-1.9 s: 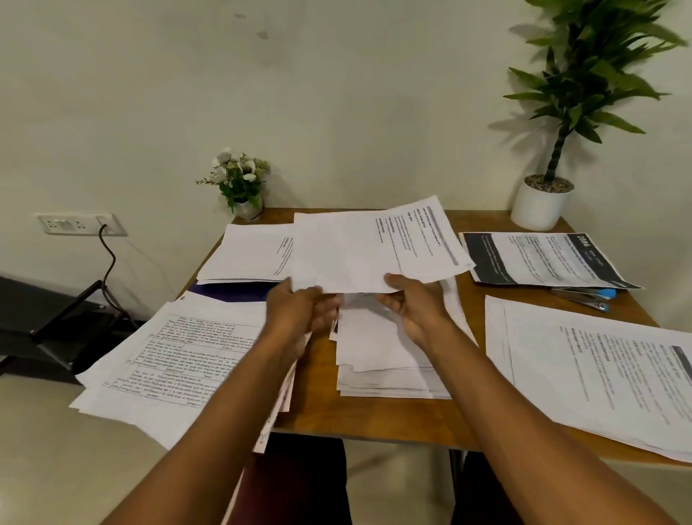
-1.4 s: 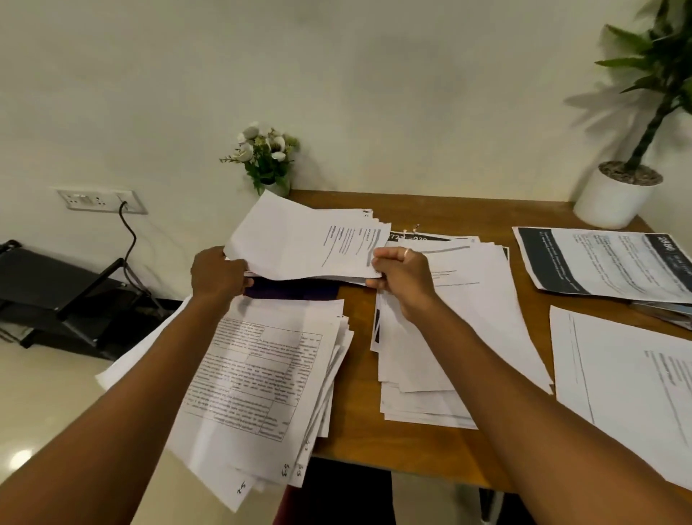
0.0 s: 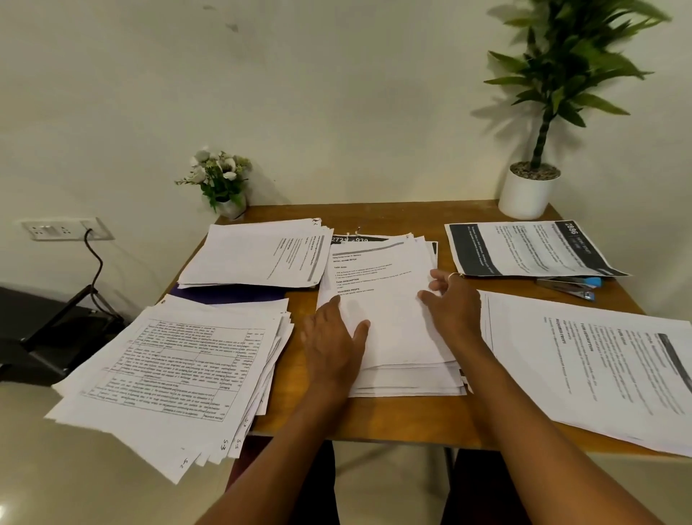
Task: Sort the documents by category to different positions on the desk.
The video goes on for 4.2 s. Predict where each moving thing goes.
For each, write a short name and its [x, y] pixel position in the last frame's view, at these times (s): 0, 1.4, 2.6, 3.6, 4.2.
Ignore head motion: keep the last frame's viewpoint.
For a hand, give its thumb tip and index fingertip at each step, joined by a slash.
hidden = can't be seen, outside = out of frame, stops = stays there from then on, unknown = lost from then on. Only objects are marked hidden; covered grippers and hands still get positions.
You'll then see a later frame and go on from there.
white sheet with grey header and sparse text: [386, 303] [404, 254] [262, 246] [264, 262] [264, 262]
left hand: [366, 321]/[336, 299] [361, 307]/[339, 296] [152, 258]/[202, 265] [314, 293]/[318, 291] [409, 364]/[391, 330]
right hand: [417, 290]/[430, 275] [459, 265]/[464, 260] [309, 264]/[325, 253] [385, 279]/[398, 279] [428, 281]/[435, 262]

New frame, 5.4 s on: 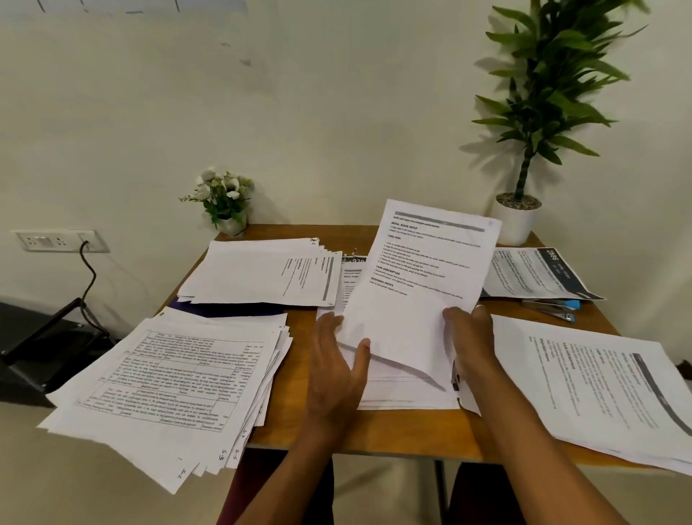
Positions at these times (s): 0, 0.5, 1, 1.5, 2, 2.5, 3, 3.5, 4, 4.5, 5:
white sheet with grey header and long text lines: [416, 287] [396, 311] [395, 321] [359, 295] [265, 266] [261, 276] stops
white sheet with grey header and bullet text: hidden hidden hidden hidden [381, 315] [381, 315] [381, 315] [378, 314] [415, 300] [389, 293] [325, 282]
left hand: [368, 339]/[341, 314] [343, 340]/[305, 307] [343, 339]/[298, 309] [308, 299]/[248, 271] [184, 261]/[203, 273] [308, 305]/[310, 300] [362, 345]/[338, 324] [362, 347]/[340, 327] [351, 329]/[340, 325] [316, 309]/[317, 299] [236, 283]/[269, 291]
right hand: [448, 312]/[454, 300] [416, 330]/[427, 308] [441, 316]/[433, 306] [426, 294]/[429, 285] [330, 290]/[331, 279] [356, 292]/[359, 287] [414, 312]/[428, 298] [412, 309]/[426, 298] [461, 302]/[460, 294] [429, 295]/[432, 284] [362, 296]/[373, 281]

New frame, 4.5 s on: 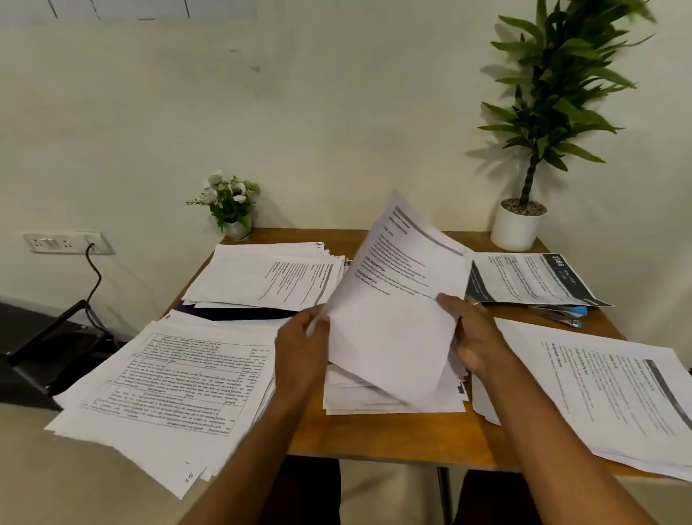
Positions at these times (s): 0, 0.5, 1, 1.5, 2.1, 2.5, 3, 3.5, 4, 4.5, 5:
white sheet with grey header and bullet text: [396, 298] [332, 286] [267, 276] [267, 276] [267, 276] [267, 276] [267, 276] hidden hidden hidden hidden
white sheet with grey header and creased corner: hidden [365, 308] [365, 308] [365, 308] [392, 303] [413, 285] [374, 283] [291, 281] [272, 281] stops
white sheet with dark stripe and dense paragraphs: hidden hidden hidden hidden hidden hidden hidden [378, 316] [378, 316] [378, 316] [392, 310]
left hand: [323, 314]/[324, 304] [244, 287]/[276, 295] [254, 298]/[262, 303] [338, 315]/[337, 302] [373, 347]/[352, 327] [363, 336]/[346, 322] [308, 304]/[301, 297] [187, 272]/[225, 281] [227, 281]/[247, 293] [357, 335]/[361, 331] [368, 348]/[355, 334]
right hand: [435, 300]/[438, 289] [368, 301]/[378, 286] [300, 317]/[296, 308] [398, 317]/[419, 302] [410, 310]/[428, 295] [447, 301]/[450, 285] [414, 300]/[417, 289] [362, 300]/[362, 290] [309, 295]/[311, 289] [400, 312]/[419, 299] [413, 319]/[426, 303]

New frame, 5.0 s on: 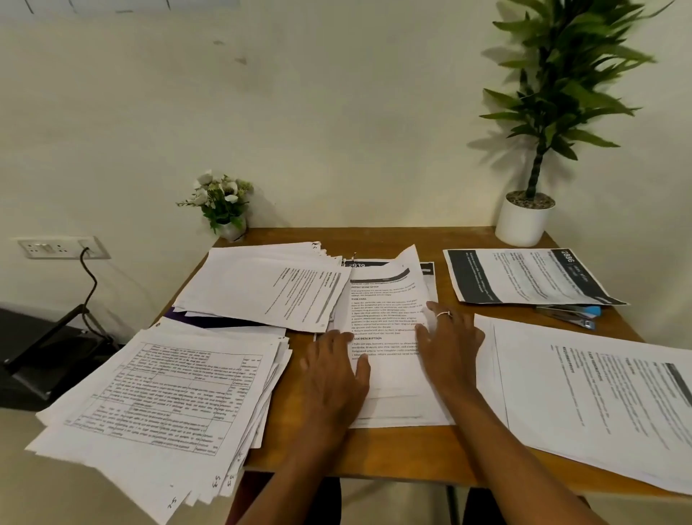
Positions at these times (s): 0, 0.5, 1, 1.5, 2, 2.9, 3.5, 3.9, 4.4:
white sheet with dark stripe and dense paragraphs: [387, 319] [397, 321] [421, 320] [563, 395] [615, 387] [596, 384] stops
white sheet with dark stripe and short paragraphs: hidden hidden hidden [391, 333] [391, 333] [391, 333] [389, 326] [446, 321] [571, 356]
left hand: [366, 356]/[351, 340] [355, 358]/[358, 331] [362, 363]/[376, 348] [478, 320]/[439, 312] [506, 353]/[484, 334] [370, 347]/[338, 331] [367, 345]/[339, 329] [378, 346]/[354, 332] [486, 356]/[457, 323]
right hand: [414, 323]/[427, 306] [425, 317]/[438, 304] [454, 305]/[459, 307] [596, 402]/[585, 417] [634, 424]/[613, 449] [422, 327]/[436, 312] [418, 319]/[431, 306] [482, 343]/[479, 331] [568, 394]/[570, 387]

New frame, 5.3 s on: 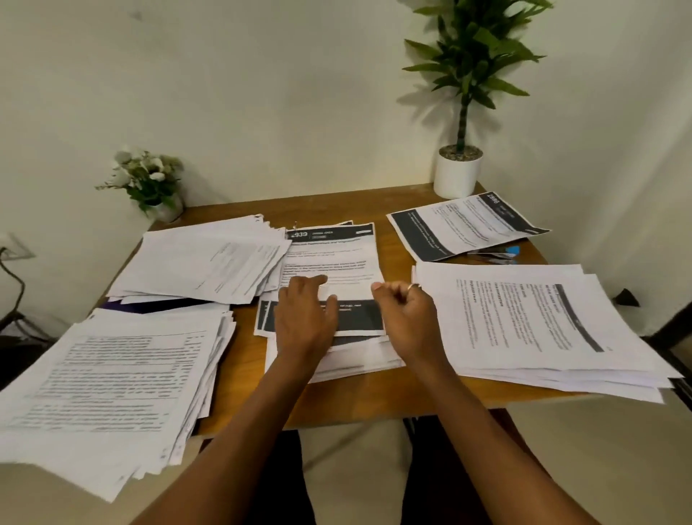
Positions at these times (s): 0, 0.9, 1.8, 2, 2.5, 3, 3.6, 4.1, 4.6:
dark-banded sheet numbered 939: [333, 276] [326, 278] [449, 235] [457, 224] [455, 223] [455, 223] [455, 223] [455, 223] hidden
dark-banded sheet numbered 3667: hidden [338, 292] [338, 292] [338, 292] [338, 292] [339, 292] [347, 296] [406, 233] [438, 220]
dark-banded sheet numbered 3644: hidden hidden hidden hidden hidden hidden [272, 285] [319, 299] [318, 297]
left hand: [335, 295]/[323, 276] [283, 302]/[270, 297] [310, 314]/[279, 294] [310, 313]/[279, 294] [305, 313]/[275, 295] [291, 306]/[273, 290] [294, 306]/[290, 326] [288, 324]/[285, 313] [287, 322]/[283, 313]
right hand: [379, 282]/[378, 292] [355, 270]/[362, 266] [448, 244]/[461, 235] [454, 235]/[472, 229] [421, 238]/[446, 231] [365, 275]/[377, 264] [377, 272]/[388, 272] [432, 240]/[435, 232] [445, 245]/[451, 232]

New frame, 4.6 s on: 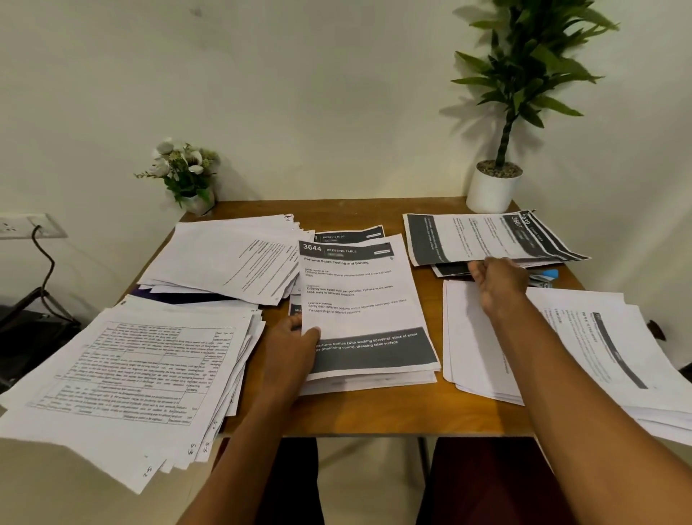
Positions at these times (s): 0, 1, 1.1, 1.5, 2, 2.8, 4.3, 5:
dark-banded sheet numbered 3667: [481, 237] [545, 240] [545, 240] [545, 240] [545, 240] [545, 240] [545, 240] hidden
dark-banded sheet numbered 3644: [362, 306] [469, 245] [481, 245] [479, 243] [474, 253] [474, 253] [474, 253] hidden
white sheet with dark stripe and short sections: hidden [369, 304] [369, 304] [369, 304] [372, 305] [538, 302] [562, 349] [562, 349]
dark-banded sheet numbered 2721: [348, 235] [348, 235] [348, 235] [348, 235] [348, 235] [348, 235] [347, 281] [470, 220]
left hand: [317, 326]/[314, 317] [334, 328]/[314, 315] [334, 326]/[308, 313] [330, 327]/[308, 308] [314, 322]/[313, 313] [446, 318]/[437, 306] [338, 328]/[311, 310] [345, 330]/[325, 313]
right hand: [481, 263]/[488, 250] [483, 271]/[488, 258] [487, 273]/[493, 258] [473, 261]/[478, 253] [420, 279]/[424, 275] [546, 348]/[554, 335] [380, 290]/[401, 269] [468, 266]/[478, 256]

